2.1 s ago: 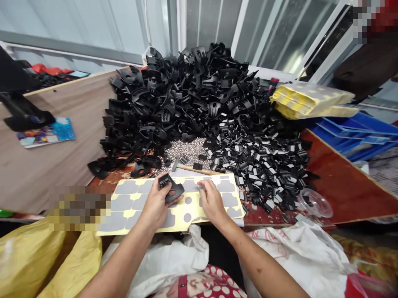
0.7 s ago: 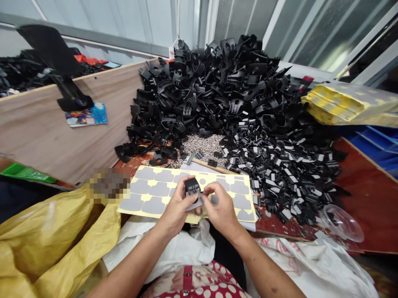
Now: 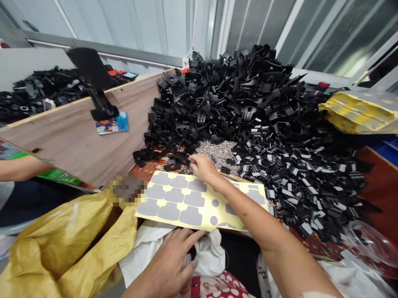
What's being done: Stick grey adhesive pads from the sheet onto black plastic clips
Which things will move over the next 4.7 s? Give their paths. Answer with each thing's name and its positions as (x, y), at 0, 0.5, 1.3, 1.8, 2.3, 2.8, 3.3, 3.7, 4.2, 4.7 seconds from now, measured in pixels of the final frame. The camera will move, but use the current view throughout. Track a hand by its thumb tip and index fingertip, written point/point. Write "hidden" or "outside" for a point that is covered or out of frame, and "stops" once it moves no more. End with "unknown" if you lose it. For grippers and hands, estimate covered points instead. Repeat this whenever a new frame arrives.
black plastic clip: (183, 158) (195, 186) (204, 187) (203, 186) (201, 187) (207, 205) (207, 208) (205, 207) (198, 210) (208, 209)
grey adhesive pad: hidden hidden hidden (207, 259) (208, 233) (208, 213) (207, 214) (205, 215) (203, 218) (209, 219)
left hand: (189, 263)/(205, 233) (185, 203)/(176, 183) (207, 190)/(206, 176) (206, 188)/(203, 175) (205, 187)/(203, 174) (200, 192)/(207, 189) (201, 193)/(208, 190) (207, 204)/(207, 190) (203, 207)/(196, 195) (207, 214)/(206, 207)
right hand: (192, 166)/(188, 162) (198, 178)/(195, 162) (201, 265)/(194, 259) (198, 264)/(193, 266) (189, 261)/(185, 272) (222, 208)/(223, 207) (219, 210)/(220, 209) (218, 210)/(218, 211) (212, 215)/(216, 203) (216, 210)/(216, 209)

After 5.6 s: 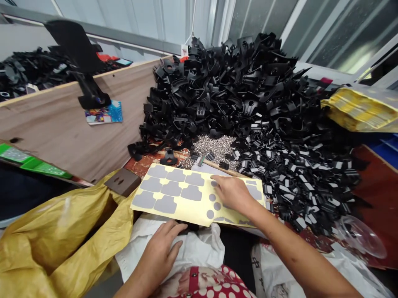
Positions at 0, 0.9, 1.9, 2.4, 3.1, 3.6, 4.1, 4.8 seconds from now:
black plastic clip: hidden (187, 170) (203, 189) (202, 190) (201, 191) (194, 216) hidden hidden
black plastic clip: (169, 158) (169, 158) (169, 158) (169, 158) (169, 158) (169, 158) (166, 156) (185, 151)
left hand: (179, 240)/(188, 227) (195, 176)/(189, 157) (199, 176)/(205, 175) (198, 178)/(204, 176) (208, 193)/(201, 180) (191, 222)/(197, 202) (175, 227)/(181, 215) (192, 196)/(187, 184)
right hand: (219, 185)/(211, 179) (210, 201)/(201, 192) (218, 194)/(218, 191) (216, 195)/(216, 192) (213, 199)/(212, 193) (201, 216)/(200, 203) (173, 160)/(170, 161) (188, 152)/(185, 152)

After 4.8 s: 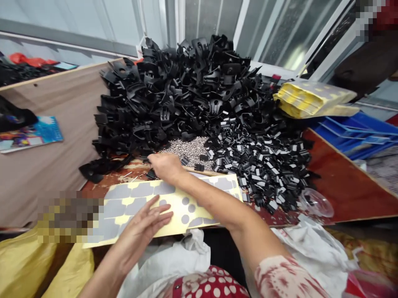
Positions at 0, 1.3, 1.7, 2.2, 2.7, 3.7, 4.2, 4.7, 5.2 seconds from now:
black plastic clip: (151, 161) (208, 193) (215, 201) (213, 200) (212, 201) hidden hidden hidden hidden
black plastic clip: hidden hidden hidden hidden hidden (216, 141) (199, 196) (188, 187) (201, 198)
grey adhesive pad with hole: hidden (221, 208) (212, 207) (210, 207) (209, 208) hidden hidden hidden hidden
grey adhesive pad with hole: hidden hidden hidden hidden hidden hidden hidden (215, 210) (204, 205)
left hand: (162, 210)/(159, 197) (210, 188)/(205, 177) (205, 189)/(210, 184) (204, 188)/(210, 185) (209, 193)/(210, 185) unknown
right hand: (155, 162)/(152, 162) (231, 203)/(231, 198) (222, 202)/(221, 201) (221, 202)/(221, 201) (221, 203)/(219, 203) (219, 149)/(215, 151) (221, 190)/(219, 188) (227, 198)/(223, 199) (214, 198)/(213, 194)

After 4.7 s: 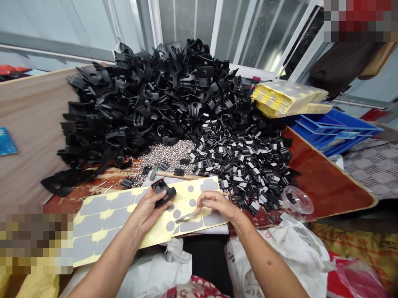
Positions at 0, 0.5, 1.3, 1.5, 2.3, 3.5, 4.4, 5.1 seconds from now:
black plastic clip: (164, 193) (172, 204) (167, 205) (163, 211) hidden hidden hidden hidden
black plastic clip: hidden hidden hidden hidden (113, 158) (140, 240) (128, 223) (128, 224)
grey adhesive pad with hole: (188, 216) (175, 212) (170, 219) (169, 220) hidden hidden hidden hidden
grey adhesive pad: hidden (143, 198) (143, 198) (143, 198) (143, 198) (143, 198) (139, 226) (140, 225)
left hand: (168, 193)/(162, 183) (164, 192)/(172, 186) (173, 206)/(167, 192) (171, 209)/(163, 198) (121, 260)/(133, 243) (150, 235)/(158, 214) (114, 216)/(128, 202) (114, 216)/(126, 204)
right hand: (202, 202)/(198, 204) (188, 203)/(186, 199) (182, 208)/(177, 203) (177, 214)/(177, 201) (118, 160)/(122, 165) (152, 195)/(147, 194) (149, 215)/(150, 209) (148, 214)/(152, 209)

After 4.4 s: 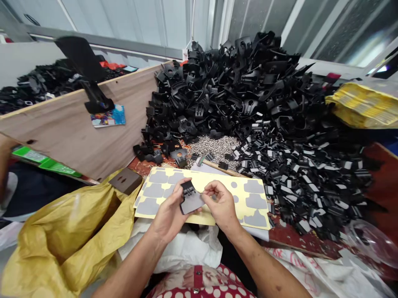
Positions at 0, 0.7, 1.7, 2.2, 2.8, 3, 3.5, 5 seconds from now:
yellow sheet of grey adhesive pads: (203, 197) (203, 197) (203, 197) (203, 197) (203, 197) (203, 197) (203, 197) (204, 186)
black plastic clip: (190, 196) (190, 197) (187, 195) (192, 196) (177, 207) (181, 239) hidden hidden
black plastic clip: (180, 156) (180, 156) (180, 156) (180, 156) (180, 156) (180, 156) (178, 156) (228, 174)
grey adhesive pad: (193, 202) (193, 201) (191, 207) (195, 205) (187, 208) hidden hidden hidden
left hand: (183, 187)/(189, 179) (183, 187)/(188, 180) (193, 196)/(186, 184) (194, 202)/(189, 189) (180, 210)/(181, 199) (176, 233)/(184, 224) (185, 232)/(192, 230) (237, 180)/(237, 162)
right hand: (204, 195)/(205, 191) (203, 194)/(206, 191) (201, 200)/(198, 199) (203, 201)/(202, 198) (218, 202)/(216, 207) (223, 200)/(220, 200) (190, 167)/(180, 164) (245, 206)/(240, 205)

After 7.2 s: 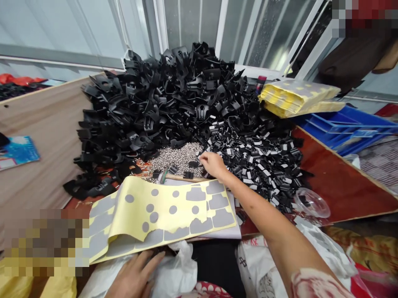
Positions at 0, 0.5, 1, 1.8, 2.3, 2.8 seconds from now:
yellow sheet of grey adhesive pads: (165, 211) (165, 211) (165, 211) (158, 216) (158, 227) (156, 228)
black plastic clip: hidden (200, 134) (216, 137) (246, 144) (232, 151) (220, 153)
right hand: (202, 160)/(200, 162) (203, 141)/(201, 135) unknown

